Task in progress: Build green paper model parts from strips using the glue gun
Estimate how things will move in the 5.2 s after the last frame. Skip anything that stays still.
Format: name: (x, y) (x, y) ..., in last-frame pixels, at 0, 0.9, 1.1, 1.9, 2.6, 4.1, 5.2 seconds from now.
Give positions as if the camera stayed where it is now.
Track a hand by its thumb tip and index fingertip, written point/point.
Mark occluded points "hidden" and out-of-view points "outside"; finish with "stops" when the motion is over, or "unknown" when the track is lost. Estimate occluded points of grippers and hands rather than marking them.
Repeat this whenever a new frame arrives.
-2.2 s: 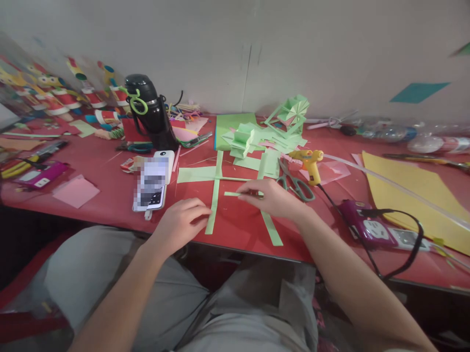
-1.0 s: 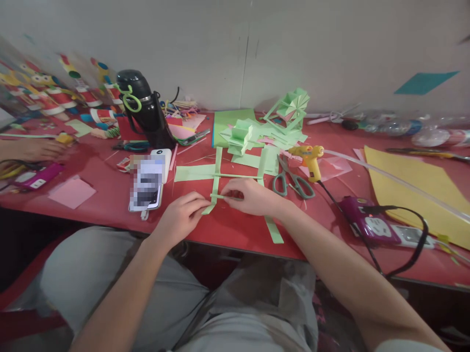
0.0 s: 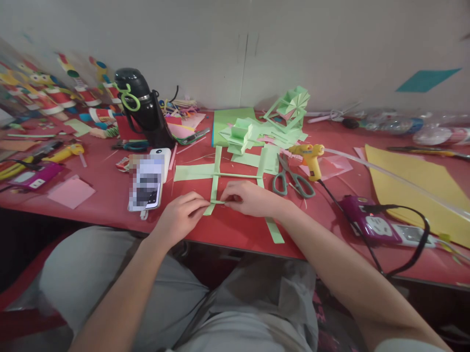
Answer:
thin rolled green paper stick: (225, 202) (238, 204) (238, 204) (237, 203) stops
left hand: (206, 207)/(212, 207) (214, 203)/(214, 205) (214, 202)/(212, 207) (214, 202)/(212, 207) (215, 202)/(208, 207) (216, 202)/(206, 207) (212, 208)/(211, 202)
right hand: (228, 203)/(222, 206) (274, 190)/(264, 191) (280, 219)/(276, 213) (272, 211)/(262, 205) (262, 203)/(272, 209) (259, 203)/(268, 209) (263, 213)/(259, 205)

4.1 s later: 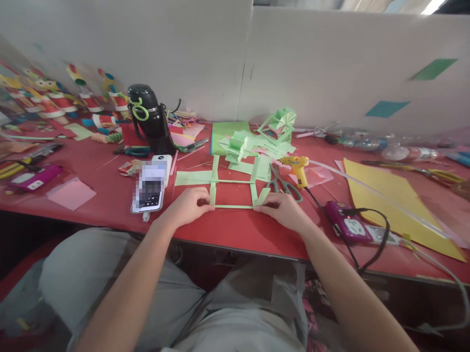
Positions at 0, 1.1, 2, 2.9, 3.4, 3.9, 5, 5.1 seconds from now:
thin rolled green paper stick: (234, 206) (232, 205) (231, 206) (232, 209) (233, 206) (234, 205) (259, 196) (256, 196)
left hand: (215, 205)/(206, 210) (211, 211)/(210, 205) (209, 207)/(209, 211) (213, 180)/(211, 179) (213, 176)/(211, 174) (214, 176)/(211, 174) (216, 205)/(219, 200) (217, 191)/(217, 189)
right hand: (254, 206)/(262, 212) (258, 216)/(254, 209) (255, 206)/(257, 212) (252, 180)/(255, 182) (251, 177)/(256, 176) (253, 175)/(256, 175) (263, 169)/(265, 169) (261, 170)/(261, 169)

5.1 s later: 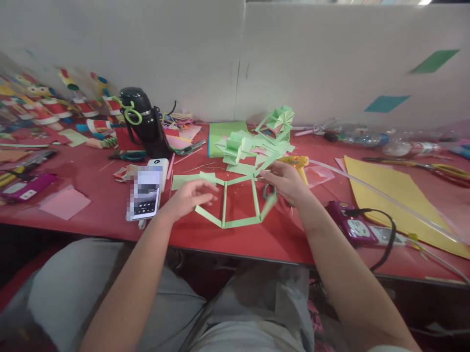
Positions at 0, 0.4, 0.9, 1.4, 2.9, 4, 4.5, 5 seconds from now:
thin rolled green paper stick: (256, 198) (251, 199) (249, 196) (247, 199) (242, 193) stops
green paper strip frame: (240, 201) (236, 201) (232, 197) (231, 200) (226, 196) stops
yellow hot glue gun: (297, 163) (297, 163) (297, 163) (297, 163) (298, 158) (270, 175) stops
left hand: (214, 196)/(214, 193) (214, 186)/(202, 185) (214, 178)/(207, 171) (219, 179)/(215, 172) (213, 175)/(210, 171) stops
right hand: (259, 172)/(260, 171) (255, 170)/(256, 169) (258, 167)/(259, 169) (245, 173)/(245, 172) (290, 164)/(290, 164) (257, 181)/(259, 186) stops

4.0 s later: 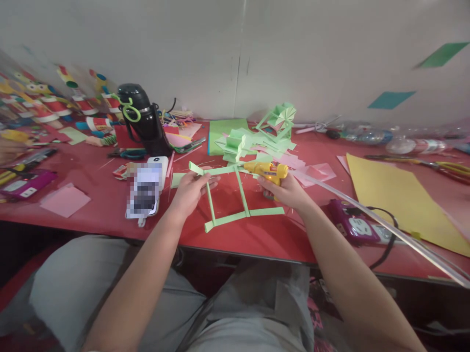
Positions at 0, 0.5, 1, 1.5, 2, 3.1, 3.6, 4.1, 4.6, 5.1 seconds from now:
yellow hot glue gun: (270, 172) (268, 172) (268, 172) (274, 174) (302, 165) (303, 168) stops
left hand: (212, 172)/(210, 170) (212, 173)/(210, 170) (211, 173)/(210, 168) (210, 172)/(209, 170) (210, 172)/(209, 168) (211, 172)/(210, 169) (211, 172)/(211, 167) (216, 173)/(213, 175) (214, 174)/(215, 168) (208, 186)/(217, 167)
right hand: (257, 178)/(259, 184) (256, 178)/(258, 182) (256, 179)/(257, 183) (261, 181)/(264, 184) (289, 168)/(295, 171) (302, 186)/(316, 183) (250, 168)/(249, 172) (244, 170)/(245, 174) (247, 171)/(247, 174) (251, 176)/(252, 178)

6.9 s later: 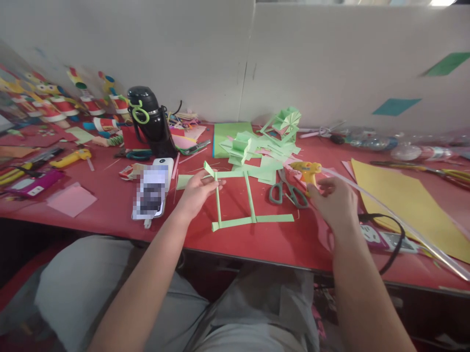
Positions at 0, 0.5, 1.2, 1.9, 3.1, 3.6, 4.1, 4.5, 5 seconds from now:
thin rolled green paper stick: (250, 198) (261, 206) (260, 206) (244, 194) (241, 182) (239, 179) stops
green paper strip frame: (234, 198) (248, 211) (257, 220) (243, 206) (242, 191) (241, 189) stops
left hand: (220, 182)/(219, 173) (227, 194)/(227, 196) (229, 227)/(236, 185) (221, 212)/(222, 185) (222, 186)/(221, 172) (223, 183)/(222, 172) (221, 179)/(221, 170) (221, 178)/(221, 172) (220, 179)/(219, 175)
right hand: (304, 184)/(308, 183) (250, 182)/(253, 188) (242, 194)/(237, 199) (286, 153)/(267, 163) (265, 187)/(258, 175) (262, 180)/(258, 174) (259, 178)/(254, 170) (260, 174)/(256, 171) (260, 173)/(256, 172)

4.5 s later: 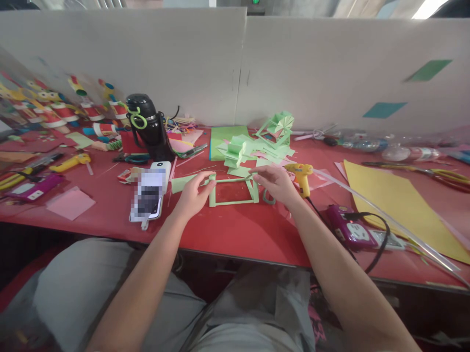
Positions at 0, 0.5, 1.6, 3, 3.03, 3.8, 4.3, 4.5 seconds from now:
yellow hot glue gun: (302, 174) (302, 174) (302, 174) (302, 174) (302, 174) (302, 173) (296, 156) (263, 168)
green paper paddle wheel: (236, 153) (236, 153) (236, 154) (240, 181) stops
left hand: (216, 181)/(216, 175) (215, 182)/(214, 177) (220, 189)/(218, 175) stops
right hand: (253, 176)/(249, 173) (253, 175)/(250, 174) (251, 158)/(252, 154) (253, 177)/(253, 178) (252, 177)/(253, 178) (291, 180)/(304, 184) (280, 168)/(281, 168) (258, 177)/(261, 175)

